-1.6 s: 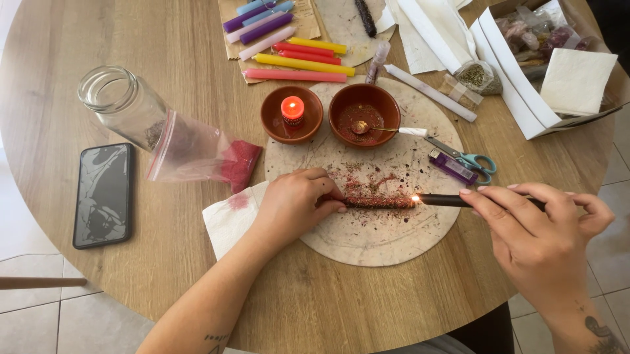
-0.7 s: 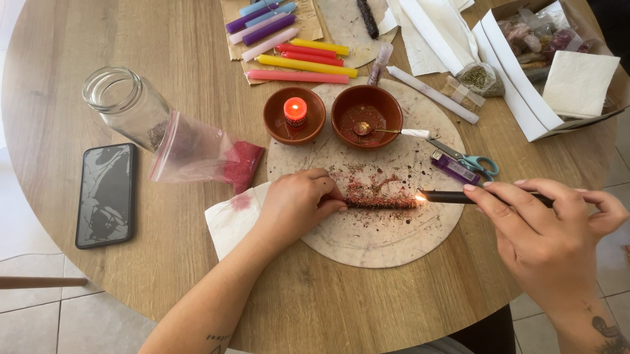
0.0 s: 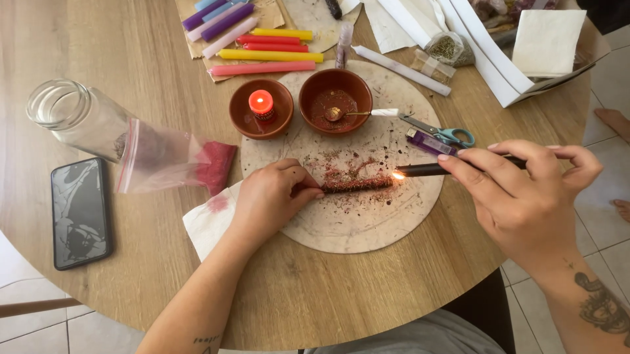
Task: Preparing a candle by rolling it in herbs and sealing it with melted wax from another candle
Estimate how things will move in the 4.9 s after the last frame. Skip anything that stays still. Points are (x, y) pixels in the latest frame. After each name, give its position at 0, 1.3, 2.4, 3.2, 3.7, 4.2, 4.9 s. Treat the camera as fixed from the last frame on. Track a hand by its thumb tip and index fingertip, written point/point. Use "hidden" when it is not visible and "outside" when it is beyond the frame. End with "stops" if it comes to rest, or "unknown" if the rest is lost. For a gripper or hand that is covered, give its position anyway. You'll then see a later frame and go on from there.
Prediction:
plain black taper candle: (459, 166) (459, 167) (473, 165) (467, 167) (465, 166) (463, 165) (459, 165)
right hand: (479, 156)/(446, 158) (469, 159)/(444, 158) (473, 158)/(456, 155) (472, 159)/(451, 156) (467, 156)/(448, 156) (464, 158)/(445, 156) (461, 158)/(440, 154)

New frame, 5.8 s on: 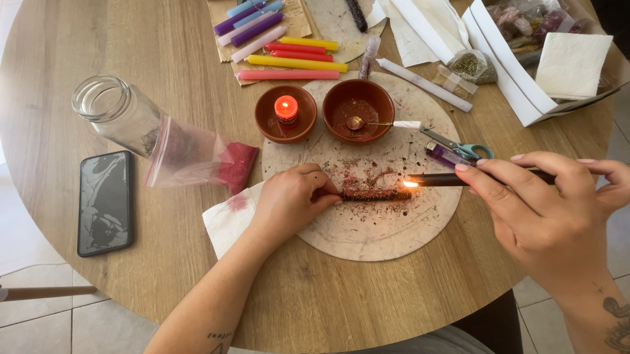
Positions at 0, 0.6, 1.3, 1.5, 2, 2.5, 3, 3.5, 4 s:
plain black taper candle: (480, 179) (475, 179) (471, 178) (470, 177) (467, 178) stops
right hand: (483, 171)/(463, 168) (475, 172)/(457, 168) (476, 173)/(452, 167) (473, 174)/(454, 168) (469, 174)/(451, 166) (466, 175)/(446, 167) (466, 174)/(443, 165) (471, 172)/(447, 165) (465, 172)/(445, 166)

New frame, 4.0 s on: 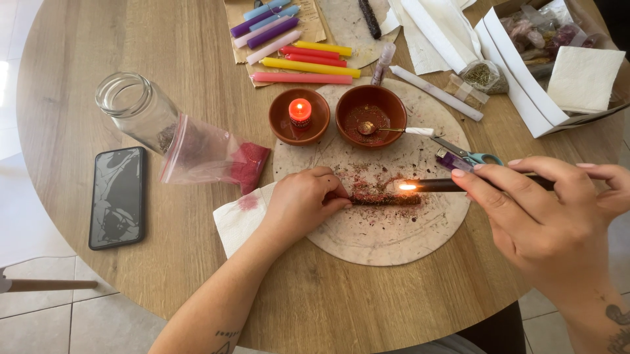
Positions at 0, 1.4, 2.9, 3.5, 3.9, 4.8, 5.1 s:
plain black taper candle: (478, 185) (484, 184) (468, 182) (470, 182) (467, 182) (461, 183) (459, 182)
right hand: (479, 180)/(460, 173) (483, 183)/(466, 171) (473, 177)/(452, 171) (469, 178)/(453, 171) (466, 178)/(450, 171) (476, 178)/(443, 172) (461, 177)/(439, 171)

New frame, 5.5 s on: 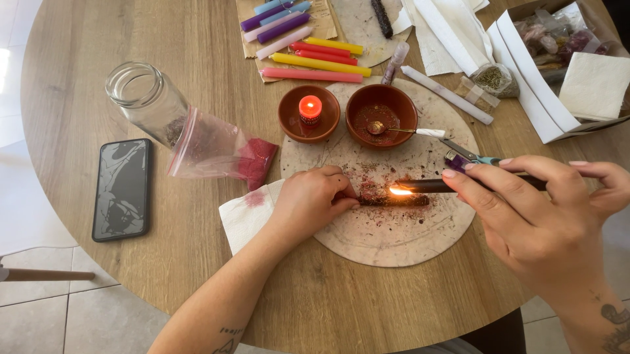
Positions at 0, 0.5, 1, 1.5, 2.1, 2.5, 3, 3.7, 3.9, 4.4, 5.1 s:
plain black taper candle: (471, 185) (467, 184) (465, 184) (463, 183) (460, 182) (457, 182) (453, 181) (459, 182) (462, 183) (474, 185) (489, 187)
right hand: (483, 180)/(453, 173) (484, 176)/(446, 170) (481, 179)/(443, 172) (484, 177)/(440, 170) (481, 174)/(437, 169) (479, 176)/(435, 169) (471, 176)/(431, 171) (476, 177)/(436, 169) (480, 177)/(439, 171) (473, 180)/(455, 170) (484, 186)/(467, 175)

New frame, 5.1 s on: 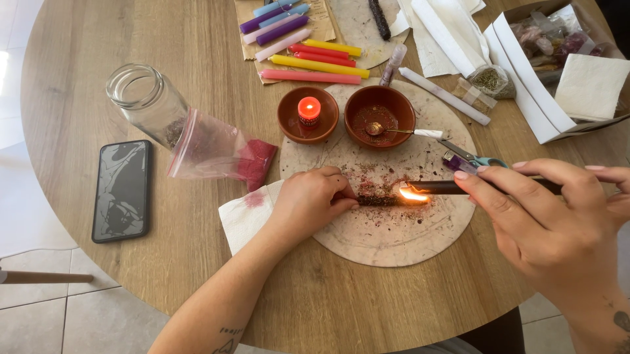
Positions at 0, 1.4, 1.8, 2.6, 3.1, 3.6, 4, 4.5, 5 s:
plain black taper candle: (484, 187) (532, 192) (534, 192) (504, 203) (492, 209) (478, 204) (462, 189) (449, 194) (450, 195)
left hand: (355, 204)/(345, 197) (354, 203)/(345, 198) (354, 204)/(345, 198) (356, 201)/(355, 189) (354, 204)/(351, 194) (354, 202)/(353, 194) (355, 204)/(350, 192) (355, 204)/(351, 195) (353, 204)/(349, 198)
right hand: (480, 186)/(463, 174) (529, 186)/(513, 176) (530, 185)/(515, 175) unknown

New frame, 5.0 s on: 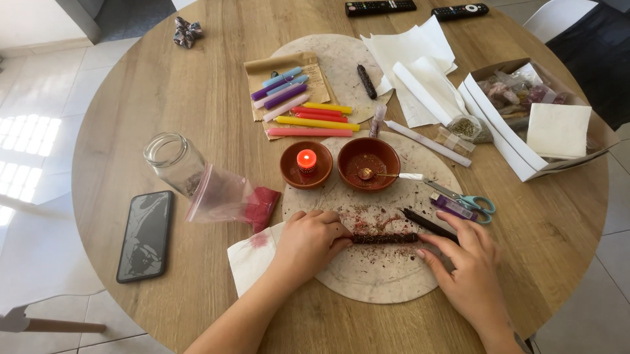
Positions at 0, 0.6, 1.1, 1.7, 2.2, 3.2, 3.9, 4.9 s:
plain black taper candle: (436, 230) (436, 229) (452, 223) (415, 207) (404, 213) (404, 213) (405, 214) (410, 213)
teal-handled scissors: (463, 201) (463, 201) (463, 201) (465, 200) (511, 174) (452, 215) (459, 223) (476, 197)
left hand: (349, 241)/(346, 236) (351, 246)/(344, 238) (380, 241)/(373, 238) (426, 210)/(417, 208) (413, 216)/(410, 211) (414, 214)/(408, 204) (413, 215)/(409, 206) (418, 217)/(407, 197)
right hand: (421, 255)/(420, 236) (420, 260)/(420, 240) (454, 243)/(463, 231) (481, 211)/(474, 197) (505, 199)/(522, 167) (458, 232)/(456, 207) (454, 241)/(451, 210) (421, 244)/(418, 220)

